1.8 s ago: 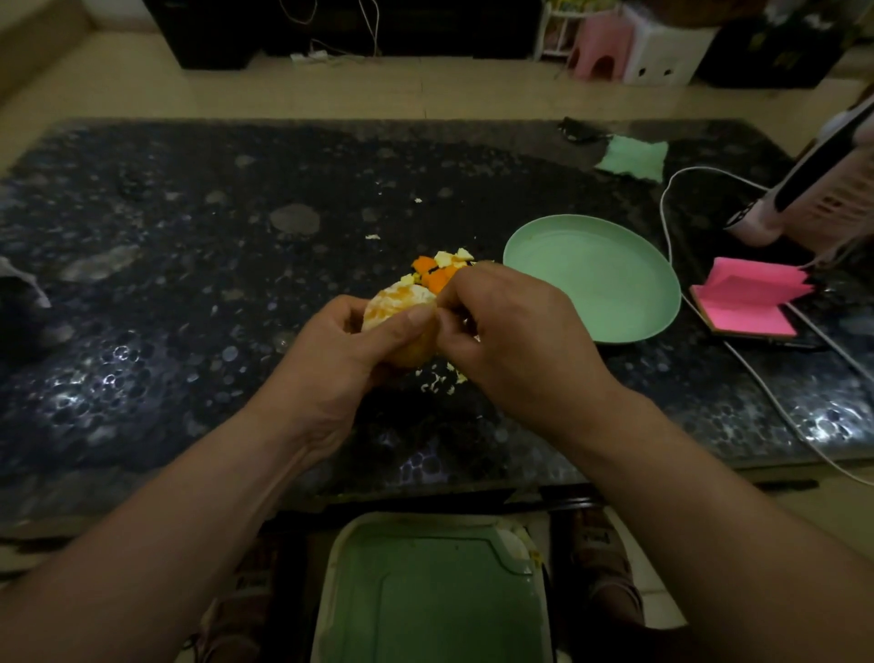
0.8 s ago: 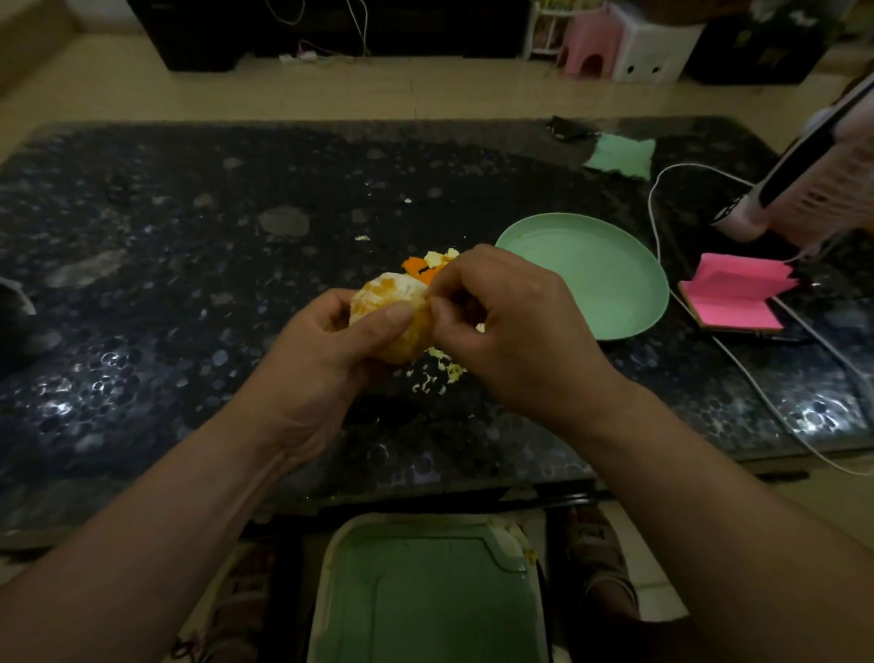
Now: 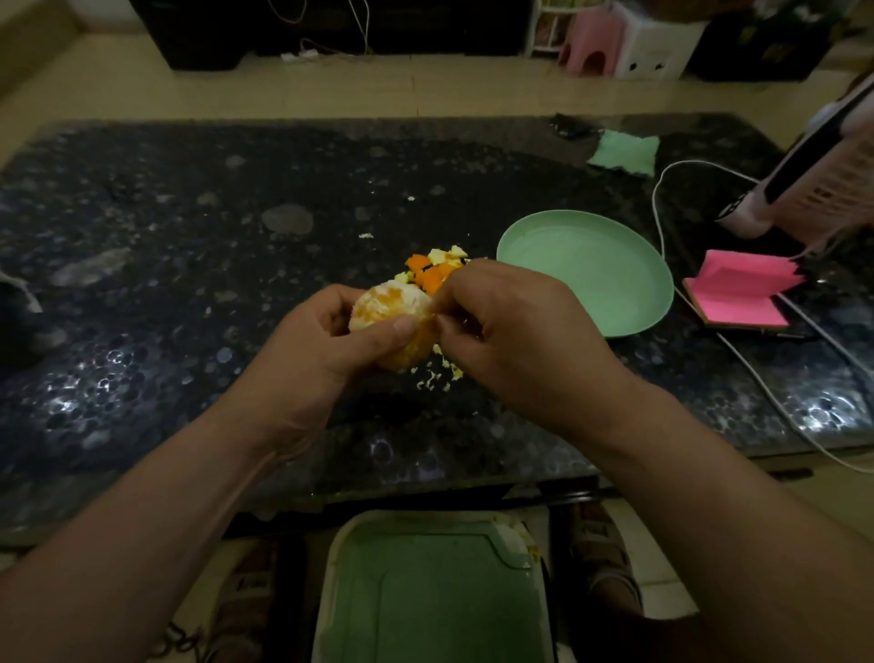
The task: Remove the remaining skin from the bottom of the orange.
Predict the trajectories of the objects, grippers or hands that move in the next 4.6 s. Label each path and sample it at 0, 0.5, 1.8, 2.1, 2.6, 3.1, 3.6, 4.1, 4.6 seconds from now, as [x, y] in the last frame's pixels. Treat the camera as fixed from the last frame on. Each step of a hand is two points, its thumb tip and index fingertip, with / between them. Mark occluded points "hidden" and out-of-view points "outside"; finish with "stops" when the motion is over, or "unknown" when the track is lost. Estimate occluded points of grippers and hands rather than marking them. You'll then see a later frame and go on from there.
peeled orange: [393, 325] [399, 314] [402, 315] [397, 318] [400, 324] [407, 319] [404, 312] stops
left hand: [404, 323]/[391, 307] [392, 314]/[397, 295] [395, 306]/[411, 300] [397, 316]/[403, 301] [400, 317]/[413, 312] [418, 309]/[422, 311] [392, 304]/[409, 295] [405, 298]/[404, 292] [401, 305]/[413, 292]
right hand: [450, 315]/[452, 322] [470, 297]/[447, 295] [463, 300]/[470, 312] [445, 308]/[445, 304] [441, 319]/[443, 314] [447, 314]/[458, 319] [466, 293]/[459, 304] [449, 303]/[448, 302] [466, 294]/[470, 310]

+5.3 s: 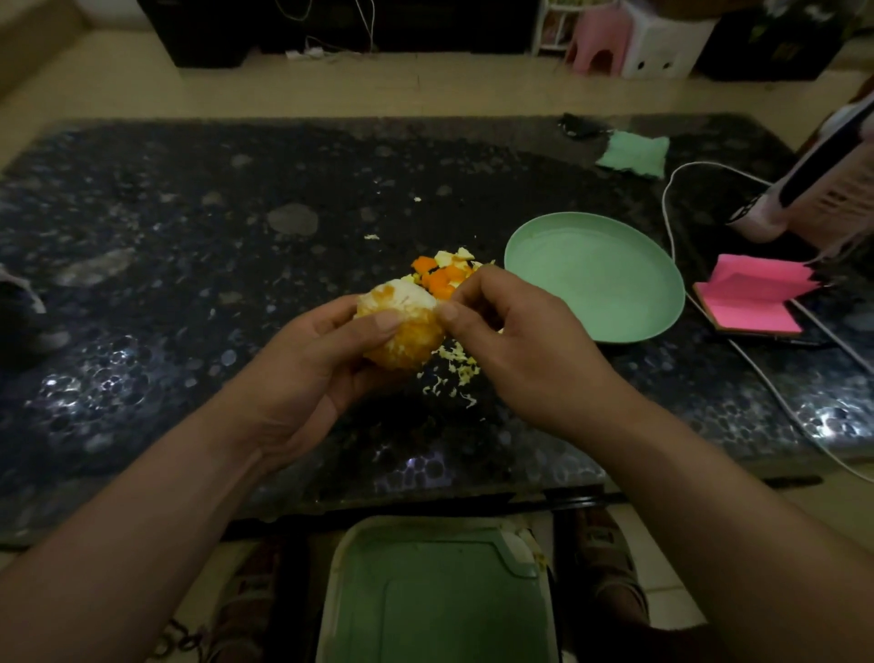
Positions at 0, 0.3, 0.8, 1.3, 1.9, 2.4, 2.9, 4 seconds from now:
peeled orange: [400, 324] [397, 315] [400, 331] [403, 325] [405, 344] [411, 335] [410, 327] [405, 320]
left hand: [392, 318]/[412, 308] [387, 302]/[415, 295] [407, 337]/[408, 310] [400, 321]/[416, 301] [406, 324]/[420, 327] [418, 335]/[422, 313] [443, 341]/[406, 305] [414, 323]/[402, 292]
right hand: [444, 309]/[454, 325] [465, 300]/[473, 324] [450, 331]/[455, 332] [468, 318]/[478, 331] [476, 323]/[476, 328] [452, 324]/[452, 323] [449, 323]/[455, 331] [451, 309]/[456, 325]

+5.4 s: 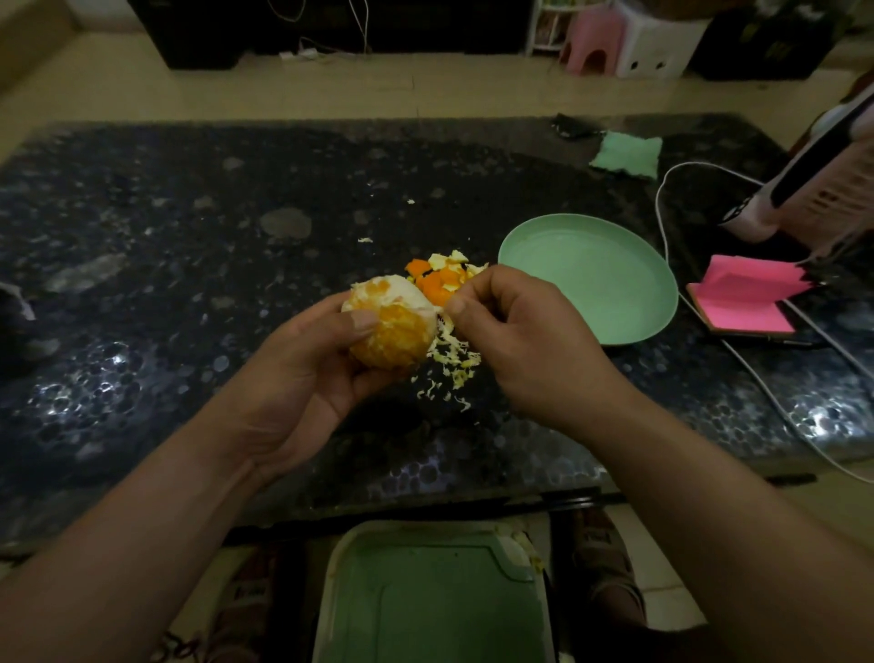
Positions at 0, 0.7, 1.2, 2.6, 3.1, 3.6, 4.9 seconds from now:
peeled orange: [391, 321] [371, 313] [393, 317] [404, 302] [399, 307] [402, 311] [400, 321]
left hand: [385, 320]/[404, 298] [343, 298]/[386, 295] [378, 306]/[395, 300] [412, 327]/[398, 278] [438, 332]/[396, 278] [433, 339]/[402, 280] [437, 349]/[402, 294]
right hand: [455, 304]/[460, 326] [469, 331]/[462, 342] [467, 335]/[465, 333] [452, 296]/[455, 291] [451, 311]/[460, 320] [450, 319]/[459, 322] [452, 317]/[460, 328]

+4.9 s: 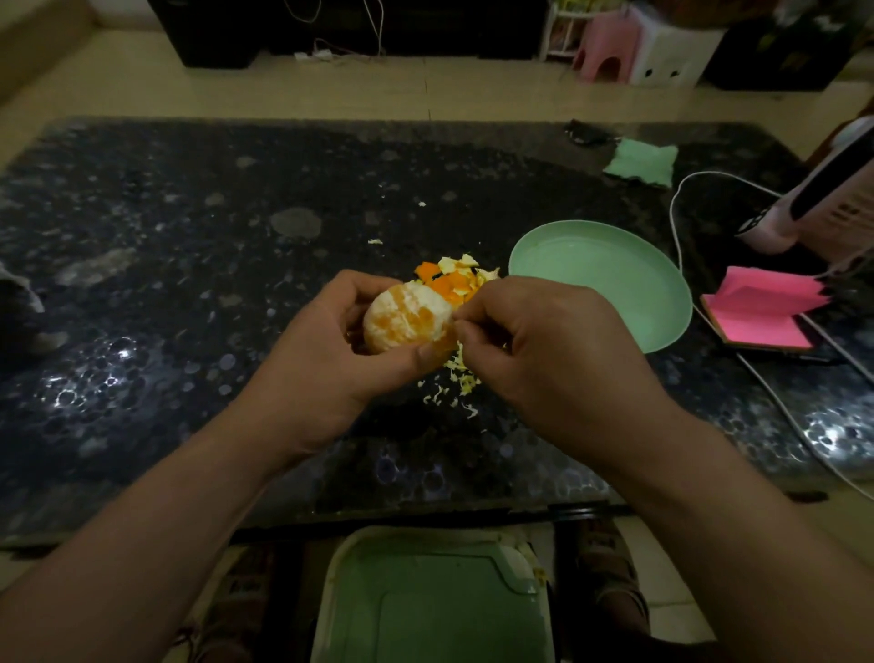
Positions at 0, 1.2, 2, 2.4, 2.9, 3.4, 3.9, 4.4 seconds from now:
peeled orange: [410, 325] [411, 315] [407, 313] [409, 322] [413, 319] [406, 327] [406, 343] [417, 340]
left hand: [448, 355]/[412, 298] [440, 345]/[408, 282] [398, 321]/[410, 288] [419, 335]/[413, 285] [413, 330]/[424, 294] [411, 324]/[425, 299] [414, 333]/[423, 329] [408, 326]/[440, 298]
right hand: [463, 323]/[471, 334] [459, 323]/[469, 327] [464, 306]/[466, 313] [463, 318]/[470, 330] [475, 306]/[477, 314] [468, 320]/[462, 311] [468, 338]/[473, 348] [478, 327]/[483, 333]

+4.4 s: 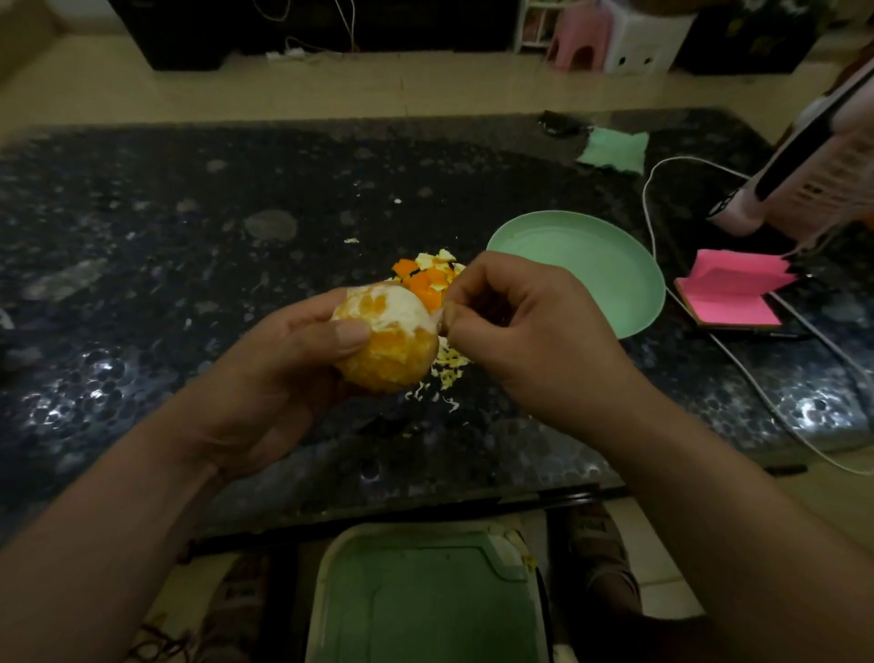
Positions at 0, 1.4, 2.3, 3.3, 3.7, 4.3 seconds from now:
peeled orange: [385, 336] [373, 311] [369, 314] [372, 309] [377, 314] [362, 298]
left hand: [370, 323]/[409, 294] [343, 286]/[412, 309] [353, 298]/[369, 304] [346, 293]/[365, 294] [349, 300]/[372, 306] [340, 283]/[365, 282]
right hand: [449, 321]/[454, 326] [446, 280]/[447, 311] [419, 317]/[430, 324] [427, 309]/[429, 309] [436, 309]/[445, 319] [429, 291]/[417, 304]

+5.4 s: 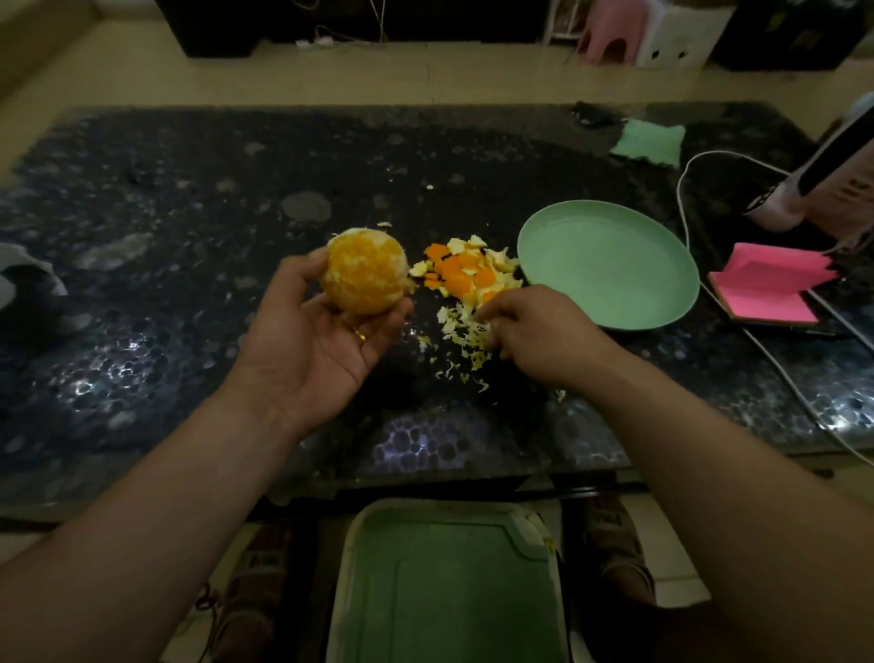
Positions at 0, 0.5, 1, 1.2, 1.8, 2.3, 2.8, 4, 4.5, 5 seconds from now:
peeled orange: [366, 271] [386, 283] [402, 281] [405, 279] [396, 273] [401, 275] [401, 273] [394, 276] stops
left hand: [332, 250]/[385, 269] [355, 263]/[405, 270] [371, 261]/[411, 266] [372, 255]/[411, 260] [363, 251]/[415, 261] [368, 251]/[419, 258] [369, 250]/[419, 259] [363, 254]/[419, 261] [354, 253]/[410, 265] [356, 253]/[431, 281]
right hand: [500, 323]/[476, 321] [478, 322]/[475, 304] [446, 281]/[448, 288] [453, 280]/[450, 289] [457, 271]/[449, 269] [452, 283]/[448, 274] [447, 286]/[450, 272] [469, 268]/[461, 280] [452, 274]/[448, 290] [477, 284]/[480, 297]

